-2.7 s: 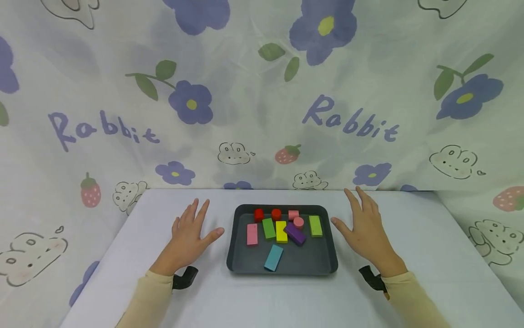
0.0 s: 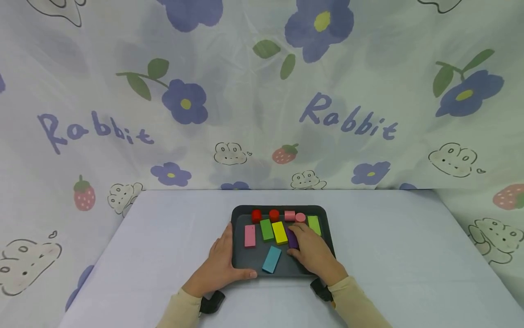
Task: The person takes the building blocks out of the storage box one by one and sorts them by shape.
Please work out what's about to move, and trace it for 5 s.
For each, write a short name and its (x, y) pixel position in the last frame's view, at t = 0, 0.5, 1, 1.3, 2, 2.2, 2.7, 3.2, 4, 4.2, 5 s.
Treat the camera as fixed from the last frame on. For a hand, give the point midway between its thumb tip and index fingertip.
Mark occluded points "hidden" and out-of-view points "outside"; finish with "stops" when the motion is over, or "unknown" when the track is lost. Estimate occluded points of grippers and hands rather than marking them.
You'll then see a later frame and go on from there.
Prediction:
purple rectangular block: (292, 238) (296, 234) (312, 223) (319, 219) (334, 211) (337, 211) (339, 215) stops
right hand: (280, 242) (283, 238) (300, 225) (307, 221) (324, 212) (327, 212) (330, 216) (330, 222) (331, 218) (329, 212) (306, 212)

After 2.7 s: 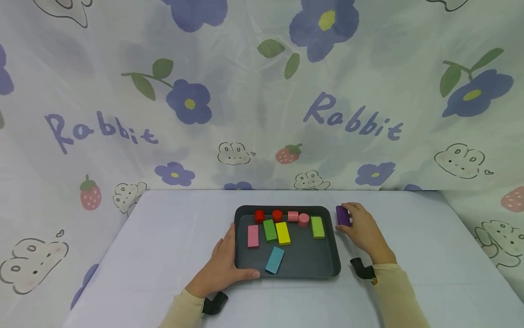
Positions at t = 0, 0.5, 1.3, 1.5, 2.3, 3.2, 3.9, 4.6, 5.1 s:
right hand: (333, 217) (333, 222) (334, 218) (333, 213) (309, 213) (301, 225) (302, 227) (307, 234) (305, 235)

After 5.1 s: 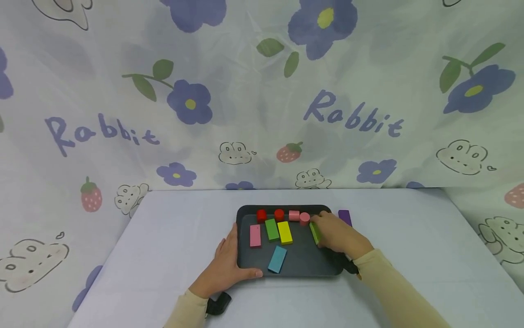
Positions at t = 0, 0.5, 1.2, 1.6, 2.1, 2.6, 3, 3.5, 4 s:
lime green rectangular block: (315, 233) (323, 228) (335, 224) (342, 220) (350, 217) (355, 216) stops
right hand: (306, 235) (312, 230) (325, 225) (332, 221) (341, 218) (346, 216) (347, 218) stops

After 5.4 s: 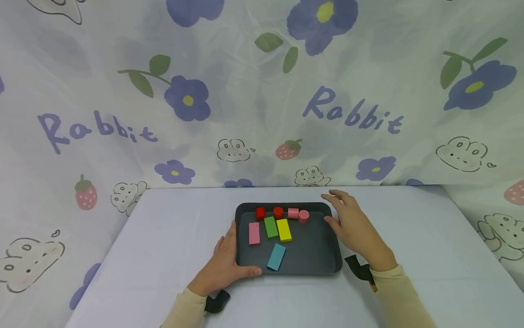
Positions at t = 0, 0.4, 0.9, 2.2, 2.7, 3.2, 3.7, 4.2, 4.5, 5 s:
yellow rectangular block: (283, 230) (283, 230) (283, 230) (283, 230) (284, 229) (283, 230) (283, 229) (285, 225) (288, 223) (301, 220)
right hand: (317, 208) (303, 210) (287, 217) (275, 220) (271, 231) (271, 234) (271, 232) (275, 228) (277, 225) (290, 221)

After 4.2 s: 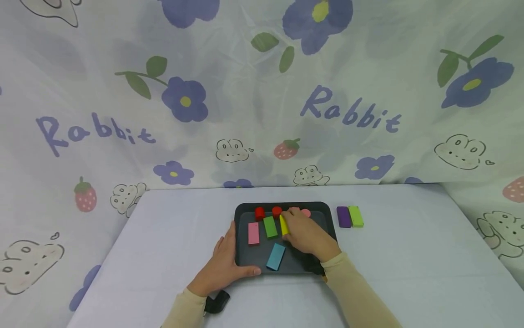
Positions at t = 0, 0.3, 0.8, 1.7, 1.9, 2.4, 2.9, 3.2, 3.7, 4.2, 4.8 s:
yellow rectangular block: (284, 225) (286, 222) (299, 219) (329, 213) (335, 210) (349, 208) (357, 208) (361, 210) (365, 211) stops
right hand: (273, 228) (276, 225) (289, 221) (320, 213) (325, 212) (341, 208) (349, 208) (352, 210) (358, 213) (358, 216) (360, 209)

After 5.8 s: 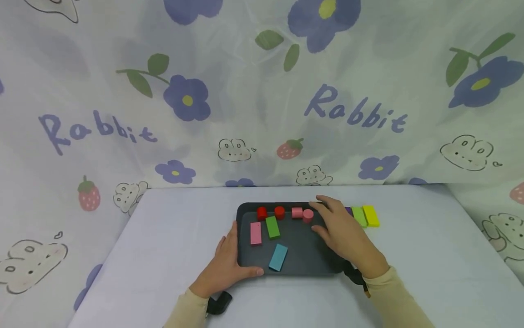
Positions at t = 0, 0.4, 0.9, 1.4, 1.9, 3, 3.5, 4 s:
blue rectangular block: (278, 257) (278, 257) (278, 257) (278, 256) (278, 259) (282, 255) (285, 251) (287, 247)
right hand: (304, 219) (286, 229) (271, 242) (265, 255) (265, 263) (273, 257) (275, 253) (277, 249)

